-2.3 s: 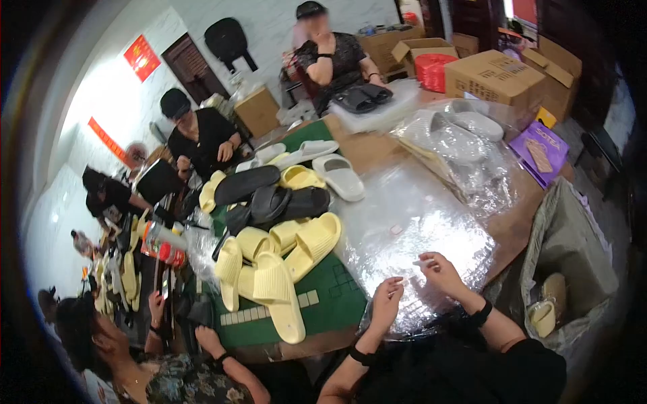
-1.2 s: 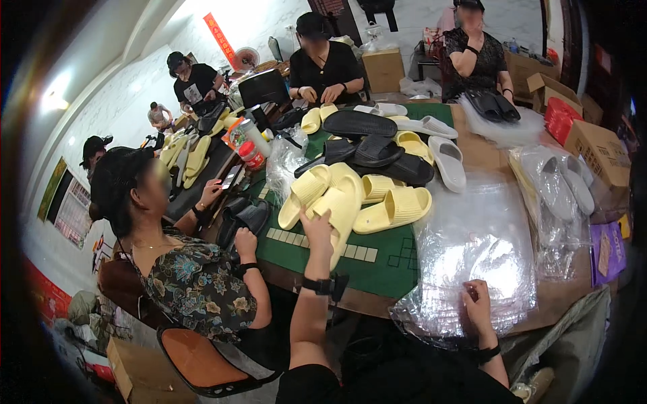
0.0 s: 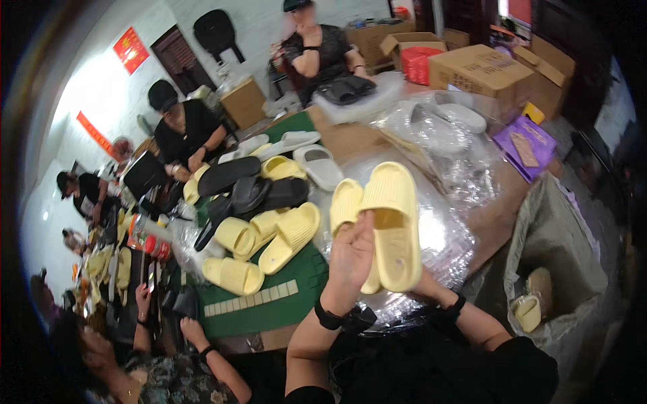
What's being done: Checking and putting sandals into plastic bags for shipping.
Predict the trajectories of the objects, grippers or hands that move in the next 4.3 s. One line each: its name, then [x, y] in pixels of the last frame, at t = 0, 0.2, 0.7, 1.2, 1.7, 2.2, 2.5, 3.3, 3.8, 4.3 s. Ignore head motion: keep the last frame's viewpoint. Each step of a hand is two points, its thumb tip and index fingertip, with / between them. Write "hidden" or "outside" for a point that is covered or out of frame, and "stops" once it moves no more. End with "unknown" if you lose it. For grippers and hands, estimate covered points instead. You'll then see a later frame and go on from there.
bagged white and yellow sandals: [430, 133] [430, 133] [430, 133] [430, 133] [430, 133] [422, 140] [424, 141] [511, 152] [586, 231] [547, 284]
left hand: [357, 224]/[359, 214] [372, 226]/[361, 213] [413, 290]/[411, 273] [411, 292]/[413, 280] [415, 293]/[417, 281] [415, 293]/[417, 282] [414, 292]/[417, 282] [466, 316]/[475, 291] [483, 321]/[511, 303] [490, 308]/[495, 307]
right hand: [391, 275]/[390, 256] [394, 273]/[391, 258] [444, 196]/[455, 165] [433, 180]/[440, 140] [427, 178]/[439, 143] [433, 169]/[439, 154] [429, 165]/[430, 163] [547, 96]/[540, 108] [622, 209]/[615, 210] [525, 292]/[528, 295]

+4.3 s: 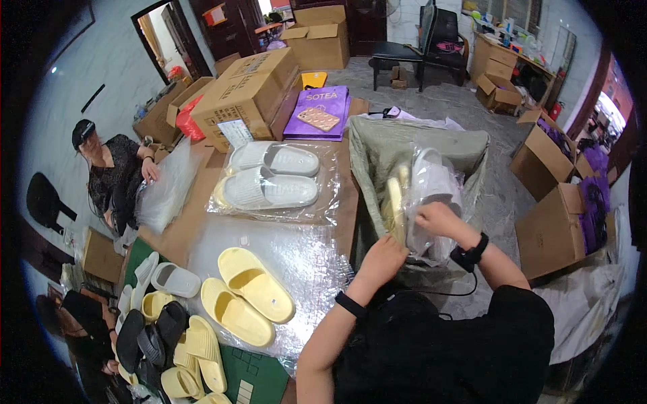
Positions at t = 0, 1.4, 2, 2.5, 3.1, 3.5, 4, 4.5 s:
bagged white and yellow sandals: [425, 200] [431, 216] [431, 216] [431, 216] hidden hidden hidden hidden
bagged white and yellow sandals: [269, 179] [267, 176] [242, 175] [338, 150] [462, 125] [464, 147] [438, 206] [427, 207]
large green woven sack: [417, 182] [417, 182] [417, 182] [417, 182] [417, 182] [416, 191] [428, 183] [439, 180]
left hand: [397, 259]/[402, 254] outside [380, 267]/[382, 259] [394, 232]/[409, 205] [426, 243]/[446, 219] [417, 254]/[414, 255] [407, 246]/[410, 237] [414, 257]/[419, 246]
right hand: [415, 219]/[421, 217] [300, 212]/[299, 191] [278, 167]/[281, 162] [406, 88]/[402, 96] [526, 107]/[518, 104] [516, 121]/[505, 116] [458, 185]/[455, 190] [411, 216]/[413, 211]

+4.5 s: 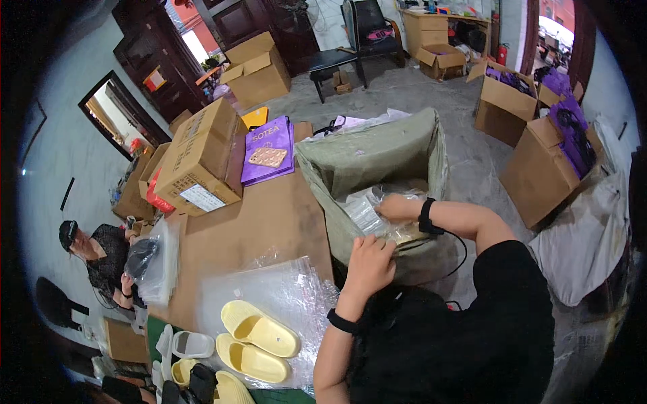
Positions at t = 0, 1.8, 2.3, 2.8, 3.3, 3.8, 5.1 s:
large green woven sack: [376, 187] [331, 223] [331, 223] [355, 200] [358, 206] [348, 195] [344, 211]
left hand: [390, 261]/[390, 249] [346, 279]/[331, 264] [346, 280]/[329, 266] [345, 294]/[329, 275] [371, 262]/[348, 237] [364, 251]/[364, 250] [389, 256]/[384, 249]

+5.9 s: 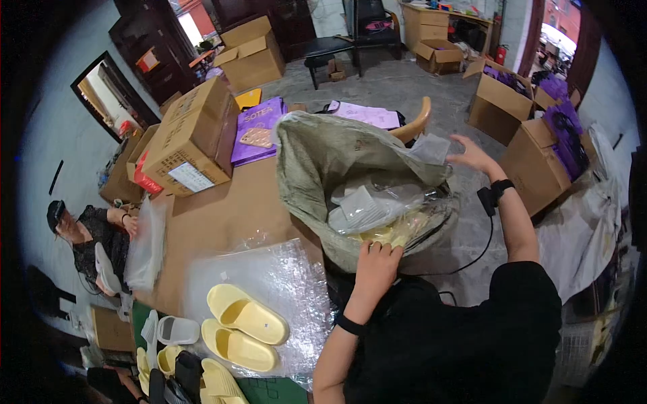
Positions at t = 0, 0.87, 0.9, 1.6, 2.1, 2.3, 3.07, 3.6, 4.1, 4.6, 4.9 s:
pair of yellow sandals: [244, 328] [244, 328] [244, 328] [244, 328] [244, 328] [244, 328] [244, 316] [229, 277] [240, 244] [251, 258] [256, 276]
large green woven sack: [362, 187] [376, 177] [373, 178] [378, 177] [357, 183] stops
clear plastic bag: [278, 293] [278, 293] [278, 293] [278, 293] [278, 293] [278, 293] [278, 293] [278, 293] [257, 315] [247, 308] [242, 320]
left hand: [393, 258]/[396, 254] [377, 271]/[388, 259] [384, 275]/[394, 264] [392, 240]/[387, 231] [303, 293]/[287, 274] [310, 324]/[296, 315] [349, 323]/[315, 311] [321, 327]/[315, 313] [320, 337]/[301, 332] [304, 352]/[298, 334] [295, 363]/[287, 351]
right hand: [448, 160]/[452, 136] [461, 90]/[461, 96] [463, 87]/[462, 93] [376, 363]/[357, 362] [299, 369]/[285, 368] [263, 333]/[250, 328] [245, 331]/[231, 312] [230, 279]/[221, 262] [237, 242]/[231, 236] [251, 255]/[240, 250] [257, 275]/[248, 267]

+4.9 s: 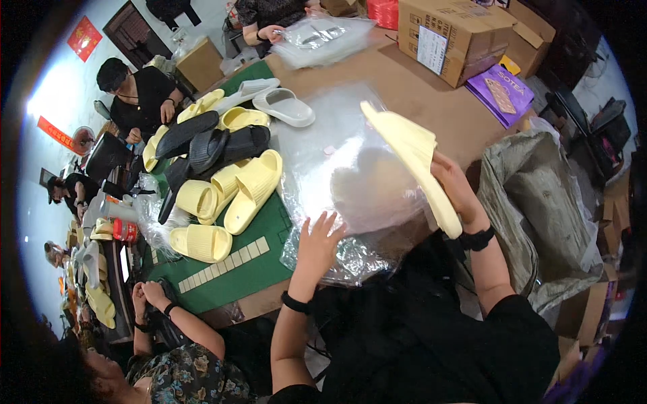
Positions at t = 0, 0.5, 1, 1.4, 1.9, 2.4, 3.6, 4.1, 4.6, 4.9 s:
pair of yellow sandals: [414, 162] [362, 242] [375, 273] [377, 276] [377, 268] [396, 223] [354, 161] [358, 160] [369, 167] [385, 146]
clear plastic bag: [346, 167] [353, 152] [354, 157] [345, 153] [350, 156] [347, 161] [356, 172] [356, 169] [372, 178] [402, 156]
left hand: [333, 240]/[343, 226] [330, 228]/[329, 217] [313, 207]/[309, 208] [312, 197]/[312, 196] [335, 213]/[336, 207] [341, 208]/[345, 195] [387, 240]/[392, 220] [401, 210]/[402, 190] [429, 248]/[436, 237] [421, 254]/[428, 237]
right hand: [425, 163]/[417, 149] [394, 252]/[376, 230] [411, 278]/[386, 265] [415, 280]/[389, 264] [416, 274]/[390, 258] [409, 230]/[405, 219] [386, 227]/[374, 209] [394, 220]/[382, 223] [398, 191]/[385, 192] [399, 181]/[395, 173]

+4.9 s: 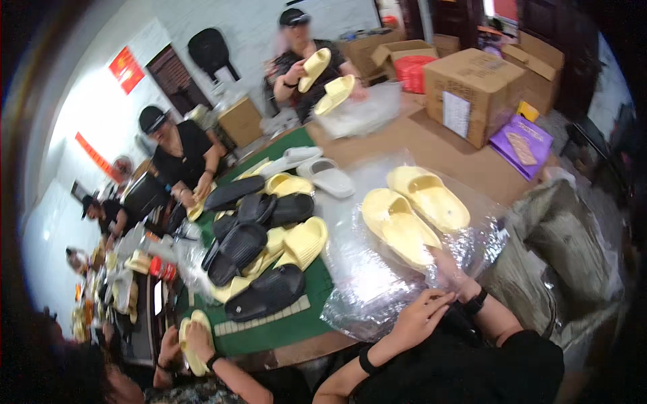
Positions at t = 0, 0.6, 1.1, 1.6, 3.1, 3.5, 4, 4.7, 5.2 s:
pair of yellow sandals: [414, 214] [449, 168] stops
clear plastic bag: [430, 222] [460, 183] stops
pair of black sandals: [253, 273] [253, 273] [249, 277] [251, 264] [314, 303] [314, 303] [314, 303] [337, 274] [346, 259]
left hand: [446, 309]/[452, 294] [419, 297]/[422, 278] [300, 275]/[275, 267] [261, 256]/[231, 263] [350, 243]/[324, 228] [378, 252]/[369, 241] [433, 295]/[421, 262] [441, 293]/[429, 272] [413, 304]/[408, 288]
right hand: [427, 246]/[424, 239] [466, 214]/[448, 210] [396, 271]/[392, 256] [398, 279]/[392, 262] [360, 325]/[352, 310] [363, 314]/[356, 305] [372, 226]/[363, 228] [364, 254]/[356, 243] [391, 263]/[386, 246]

